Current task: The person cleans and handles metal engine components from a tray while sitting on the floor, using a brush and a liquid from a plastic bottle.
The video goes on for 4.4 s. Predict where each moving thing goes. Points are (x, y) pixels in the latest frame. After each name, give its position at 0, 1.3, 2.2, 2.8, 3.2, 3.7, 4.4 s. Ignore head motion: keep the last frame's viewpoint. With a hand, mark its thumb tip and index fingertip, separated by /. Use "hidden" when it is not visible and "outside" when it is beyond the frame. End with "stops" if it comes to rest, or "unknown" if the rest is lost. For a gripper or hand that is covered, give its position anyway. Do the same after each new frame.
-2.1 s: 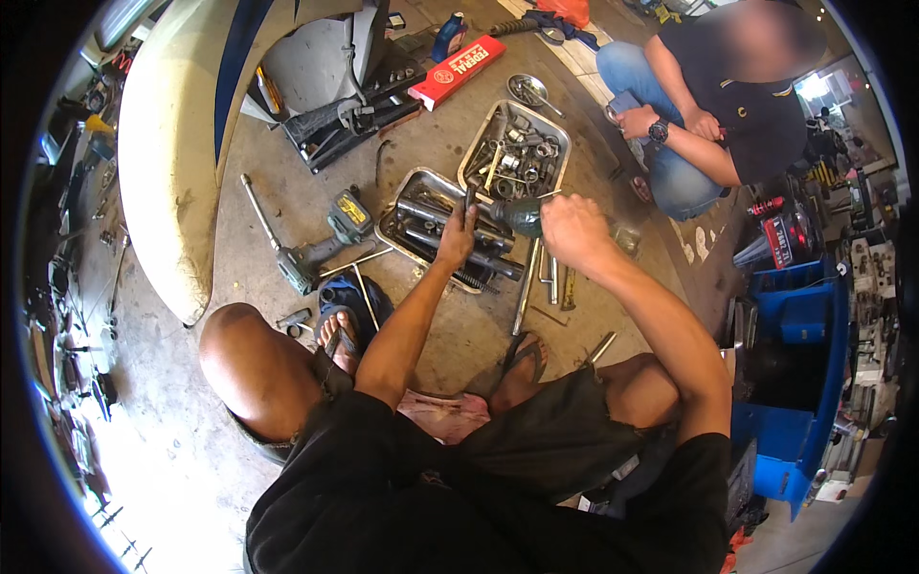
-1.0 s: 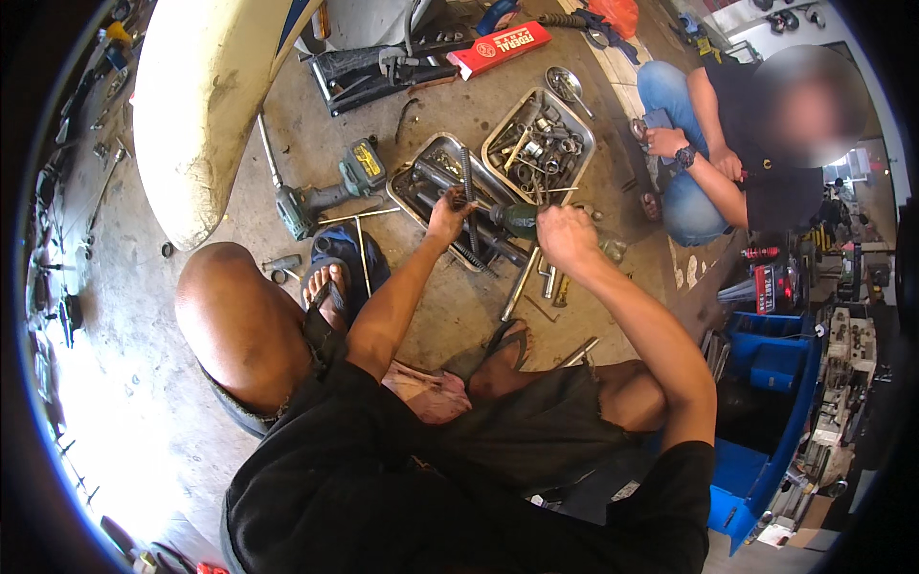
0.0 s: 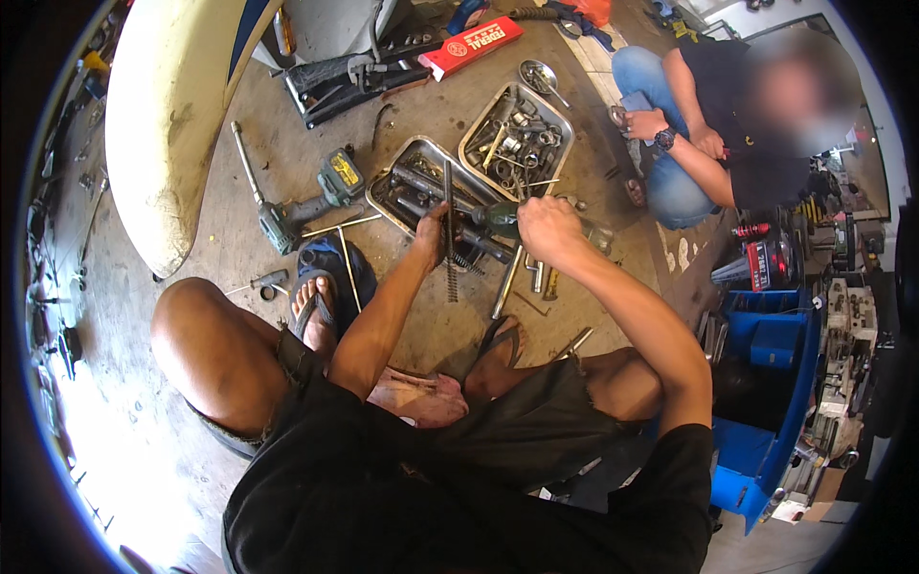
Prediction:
clear plastic bottle of dark liquid: (537, 225) (550, 231) (546, 246) (543, 237) (562, 255) (564, 253) (561, 238)
metal damper rod with coil spring: (449, 227) (474, 230) (452, 216) (435, 203) (441, 212) (448, 207) (448, 200)
left hand: (443, 198)/(453, 210) (471, 191)/(477, 200) (452, 193)/(461, 200) (431, 187)/(440, 197) (446, 190)/(452, 197) (461, 204)/(461, 201) (467, 215)/(470, 206)
right hand: (529, 223)/(531, 227) (546, 227)/(554, 233) (547, 246)/(546, 240) (548, 245)/(549, 240) (557, 254)/(557, 254) (552, 264)/(561, 248) (559, 237)/(559, 237)

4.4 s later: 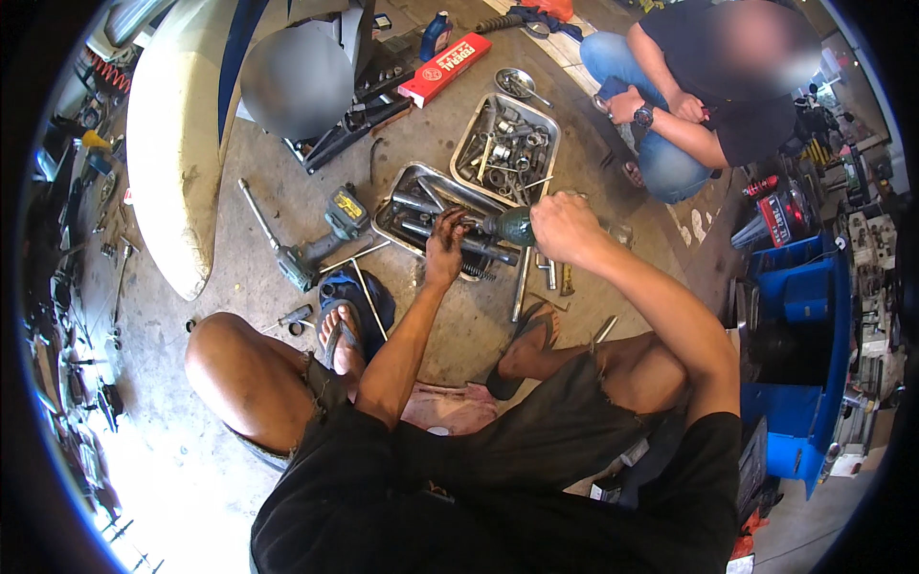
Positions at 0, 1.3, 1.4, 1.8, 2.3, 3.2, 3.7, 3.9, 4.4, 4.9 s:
clear plastic bottle of dark liquid: (551, 228) (518, 202) (531, 207) (526, 207) (517, 197) (517, 209) (524, 224) (526, 230) (531, 235) (538, 240)
metal damper rod with coil spring: (444, 215) (439, 214) (448, 216) (452, 229) (455, 240) (450, 237) (427, 217) (423, 213) (424, 237) (427, 237)
left hand: (464, 226)/(466, 217) (435, 205)/(444, 207) (445, 205)/(454, 207) (439, 201)/(453, 203) (450, 200)/(455, 209) (419, 184)/(437, 191) (373, 171)/(393, 170) (365, 174)/(385, 171) (387, 199)/(376, 196) (465, 273)/(463, 254)
right hand: (548, 227)/(549, 228) (514, 201)/(517, 203) (525, 203)/(529, 208) (513, 203)/(519, 207) (503, 189)/(507, 196) (503, 205)/(509, 211) (510, 220)/(512, 225) (515, 228)/(516, 232) (526, 231)/(526, 231) (533, 242)/(532, 240)

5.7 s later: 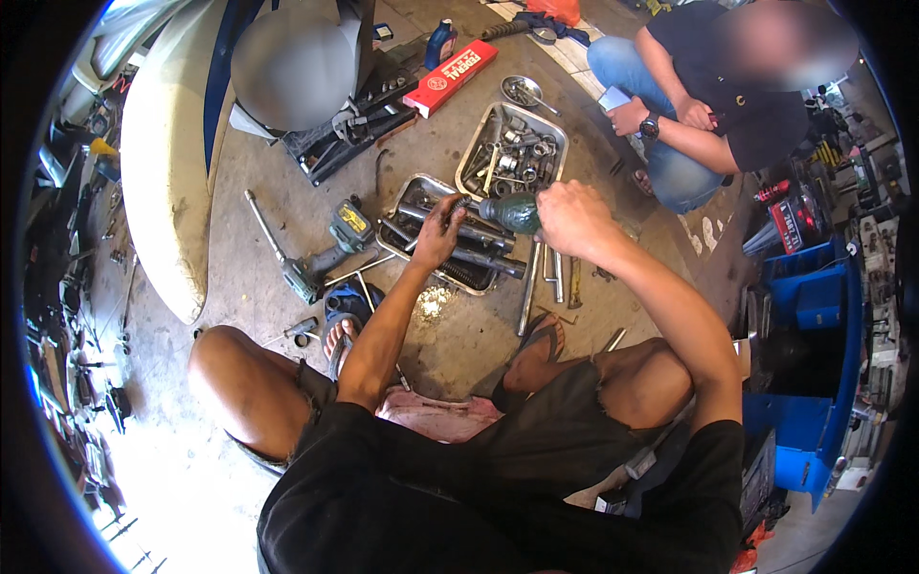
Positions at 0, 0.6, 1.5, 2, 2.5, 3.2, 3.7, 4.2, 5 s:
clear plastic bottle of dark liquid: (551, 217) (553, 214) (547, 217) (543, 233) (532, 256) (531, 258) (532, 263) (531, 257) (525, 243)
metal damper rod with coil spring: (451, 218) (452, 204) (444, 210) (449, 211) (444, 235) (431, 241) stops
left hand: (462, 209)/(459, 196) (461, 197)/(464, 188) (463, 212)/(457, 195) (456, 227)/(455, 232) (440, 231)/(456, 230) (427, 227)/(447, 232) (427, 227)/(443, 230) (432, 232)/(446, 233) (435, 232)/(448, 243)
right hand: (553, 222)/(555, 217) (554, 218)/(557, 214) (540, 211)/(545, 216) (535, 231)/(536, 231) (516, 254)/(521, 255) (514, 254)/(519, 257) (518, 259)/(523, 260) (518, 256)/(522, 257) (508, 240)/(512, 237)

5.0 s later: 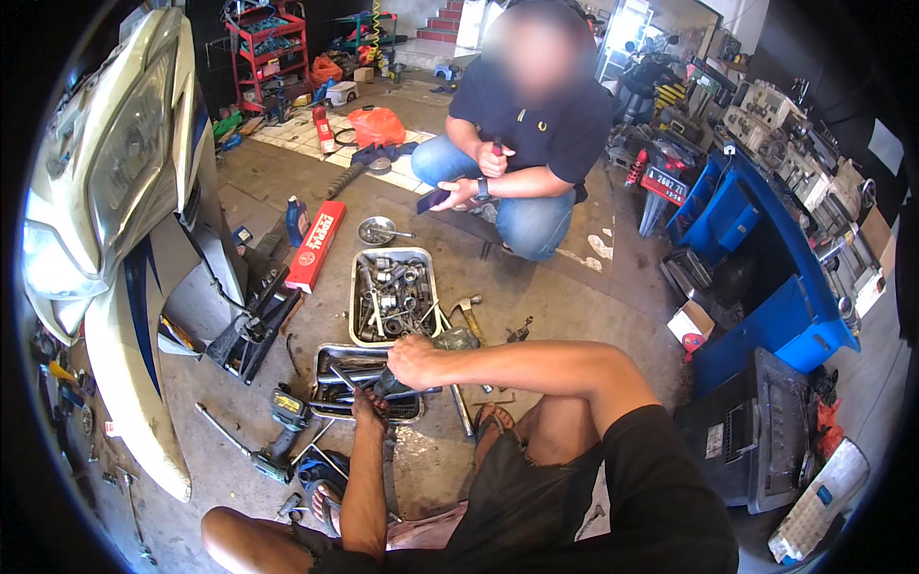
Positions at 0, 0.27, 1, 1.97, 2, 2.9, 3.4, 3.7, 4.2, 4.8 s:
clear plastic bottle of dark liquid: (418, 363) (418, 363) (424, 357) (423, 360) (421, 360) (419, 351) (412, 351) (392, 352) (402, 347) (397, 352)
metal damper rod with coil spring: (359, 392) (361, 395) (368, 394) (360, 387) (358, 389) (367, 399) (362, 399) (353, 401) (381, 393) (364, 402)
left hand: (354, 386)/(368, 391) (352, 388)/(370, 391) (364, 396)/(382, 390) (361, 389)/(376, 391) (360, 390)/(375, 393) (378, 392)/(385, 398) (376, 389)/(378, 399) (380, 397)/(379, 400) (340, 387)/(327, 396) (331, 395)/(312, 385)
right hand: (403, 368)/(406, 364) (402, 365)/(407, 363) (407, 358)/(418, 358) (417, 362)/(418, 360) (416, 363)/(417, 360) (411, 353)/(419, 350) (411, 353)/(413, 349) (388, 353)/(393, 352) stops

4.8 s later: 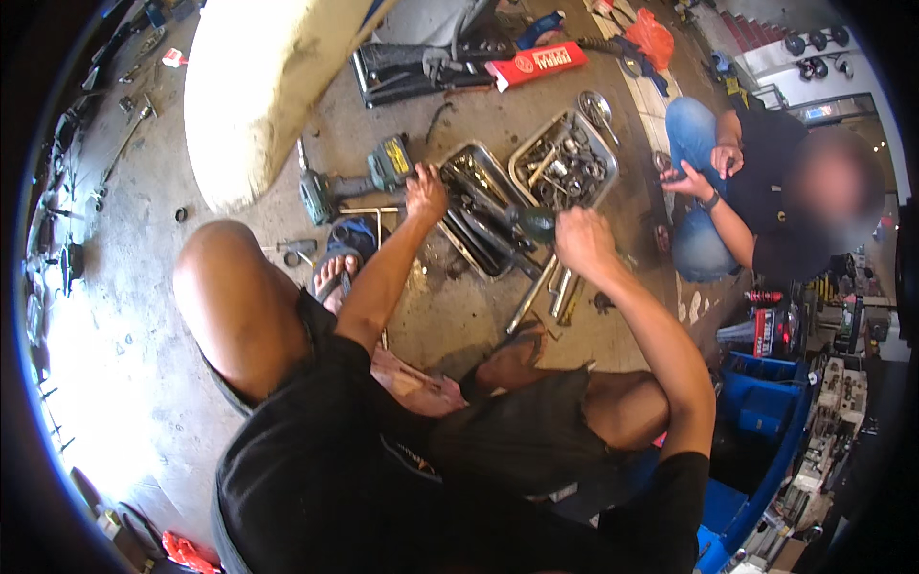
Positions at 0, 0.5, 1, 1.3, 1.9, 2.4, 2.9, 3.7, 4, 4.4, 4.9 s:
clear plastic bottle of dark liquid: (569, 234) (571, 238) (554, 234) (558, 240) (568, 264) (565, 260) (567, 259) (565, 252) (580, 238) (599, 243) (558, 208)
metal damper rod with coil spring: (459, 222) (462, 221) (458, 218) (465, 221) (468, 219) (471, 221) (461, 215) (456, 218) (464, 209) (467, 203) (453, 212)
left hand: (439, 188)/(430, 164) (443, 167)/(437, 172) (443, 182)/(436, 178) (452, 185)/(442, 180) (458, 200)/(444, 184) (461, 214)/(440, 189) (458, 208)/(439, 191) (457, 214)/(444, 196) (476, 194)/(472, 188) (488, 178)/(476, 174) (472, 199)/(464, 184)
right hand: (567, 232)/(569, 233) (572, 234)/(574, 240) (554, 227)/(559, 238) (555, 236)/(558, 241) (561, 261)/(560, 262) (558, 252)/(557, 255) (557, 250)/(557, 255) (562, 250)/(559, 254) (577, 241)/(577, 242) (589, 237)/(595, 241) (554, 214)/(558, 208)

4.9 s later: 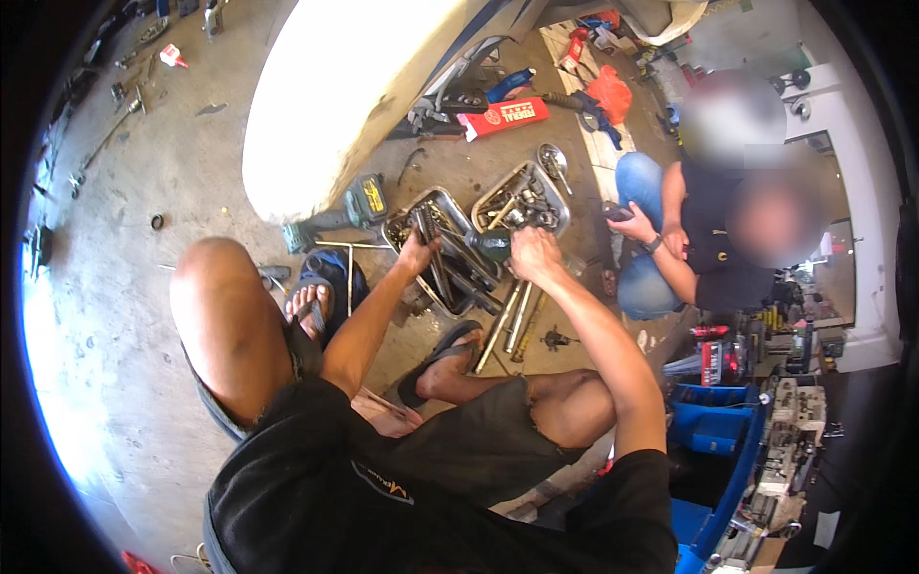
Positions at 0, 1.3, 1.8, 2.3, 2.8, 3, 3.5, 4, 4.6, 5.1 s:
clear plastic bottle of dark liquid: (523, 253) (543, 266) (599, 260) (584, 262) (571, 240) (575, 223) (572, 190) (586, 216) stops
metal damper rod with coil spring: (432, 251) (478, 261) stops
dark metal fork tube: (471, 288) (476, 285) (512, 241) (506, 232) (513, 224) (514, 224) (503, 210) (505, 227) (487, 217) (495, 207)
left hand: (441, 242)/(434, 227) (463, 295)/(474, 282) (501, 255)/(501, 232) (499, 248)/(501, 225) (506, 241)/(513, 209) (507, 236)/(513, 204) (493, 215)/(497, 189) (494, 230)/(499, 209) (477, 208)/(476, 202) (481, 196)/(484, 188)
right hand: (520, 257)/(523, 253) (529, 255)/(528, 257) (588, 250)/(584, 255) (569, 246)/(565, 250) (551, 233)/(550, 236) (547, 221)/(549, 216) (527, 190)/(562, 198) (554, 203)/(573, 206) stops

